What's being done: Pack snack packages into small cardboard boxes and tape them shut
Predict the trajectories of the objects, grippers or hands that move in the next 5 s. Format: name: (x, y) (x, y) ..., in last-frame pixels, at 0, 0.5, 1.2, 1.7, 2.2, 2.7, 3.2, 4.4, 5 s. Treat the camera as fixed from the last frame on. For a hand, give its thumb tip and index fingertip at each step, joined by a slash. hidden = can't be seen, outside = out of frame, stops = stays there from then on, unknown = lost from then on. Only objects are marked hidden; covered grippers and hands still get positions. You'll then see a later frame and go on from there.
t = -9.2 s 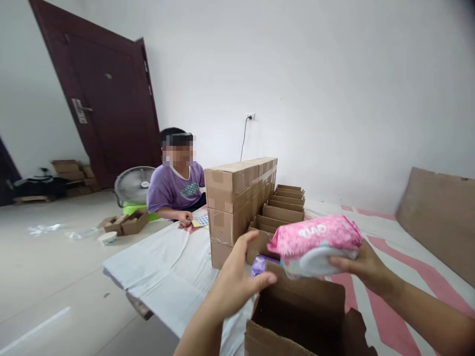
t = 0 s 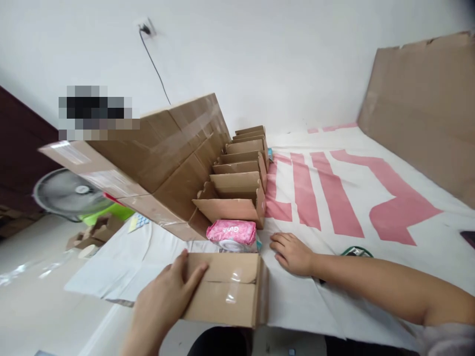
small cardboard box with taped flaps: (221, 289) (251, 287) (304, 275) (290, 277) (299, 274) (300, 273) (300, 272) (300, 270) (297, 268)
green utility knife: (355, 254) (355, 254) (334, 224) (270, 242) (294, 244) (326, 248) (346, 250) (371, 268) (366, 275)
left hand: (200, 262)/(184, 254) (219, 262)/(214, 245) (249, 265)/(257, 251) (241, 271)/(255, 245) (244, 268)/(256, 246) stops
right hand: (277, 257)/(269, 248) (312, 258)/(300, 245) (340, 228)/(326, 212) (271, 250)/(248, 250) (283, 259)/(267, 253) (306, 258)/(290, 254) (326, 259)/(305, 257) (381, 268)/(354, 262) (326, 266)/(319, 275)

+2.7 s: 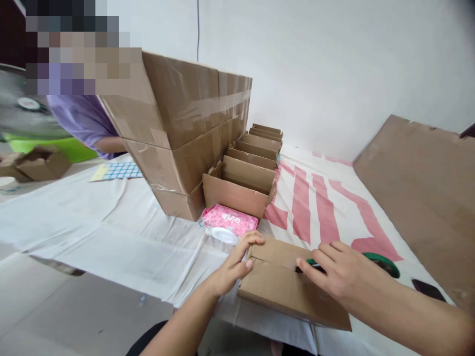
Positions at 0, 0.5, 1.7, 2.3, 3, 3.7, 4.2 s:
small cardboard box with taped flaps: (293, 283) (292, 281) (292, 279) (291, 277) (285, 276) (273, 275) (290, 278)
green utility knife: (349, 265) (365, 272) (352, 294) (356, 299) (363, 308) (363, 308) (373, 296)
left hand: (252, 262)/(264, 243) (252, 262)/(264, 245) (250, 261)/(263, 244) (250, 260)/(263, 244) (247, 258)/(257, 242) (251, 255)/(256, 242) (244, 266)/(252, 236)
right hand: (318, 270)/(301, 262) (336, 275)/(315, 269) (360, 295)/(337, 284) (337, 282)/(325, 289) (360, 284)/(347, 291) outside/(387, 355) (373, 297)/(369, 300)

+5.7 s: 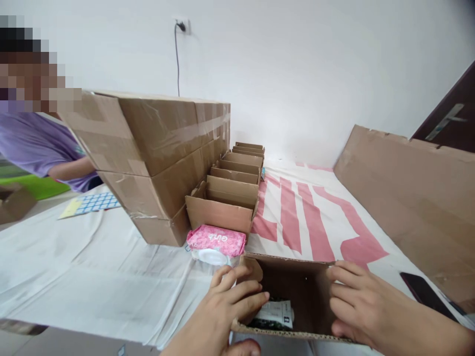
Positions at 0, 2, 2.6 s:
small cardboard box with taped flaps: (289, 299) (288, 281) (282, 252)
green drink carton: (272, 315) (304, 280) (270, 162)
left hand: (259, 354)/(273, 297) (257, 322)/(255, 312) (270, 173)/(260, 158)
right hand: (329, 315)/(342, 323) (330, 286)/(303, 267) (274, 174)/(268, 161)

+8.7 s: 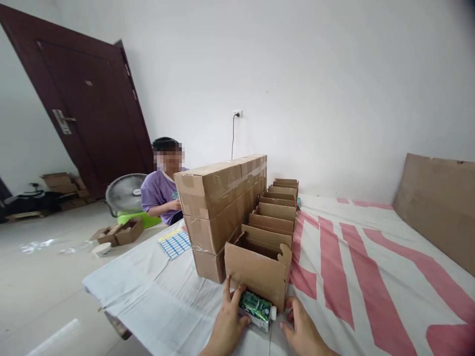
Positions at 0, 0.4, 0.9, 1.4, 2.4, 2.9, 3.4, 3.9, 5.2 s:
small cardboard box with taped flaps: (258, 265) (258, 265) (258, 265) (258, 265) (258, 265) (258, 265) (259, 256) (264, 248) (264, 248)
green drink carton: (256, 309) (255, 307) (256, 307) (256, 308) (256, 305) (256, 308) (261, 295) (265, 283) (261, 281)
small sealed cardboard box: hidden hidden hidden hidden hidden (170, 289) (170, 289) (170, 289) (249, 338)
left hand: (242, 322)/(247, 290) (241, 319)/(246, 290) (245, 319)/(246, 290) (251, 318)/(244, 292) (252, 312)/(244, 293) (246, 321)/(246, 290) (247, 306)/(257, 284) (257, 302)/(260, 273) (229, 303)/(229, 281)
right hand: (286, 326)/(284, 309) (290, 318)/(288, 301) (294, 252)/(301, 237) (284, 246)/(291, 224) (284, 235)/(292, 217) (295, 284)/(291, 246) (281, 286)/(291, 246) (291, 321)/(288, 296) (295, 324)/(289, 304)

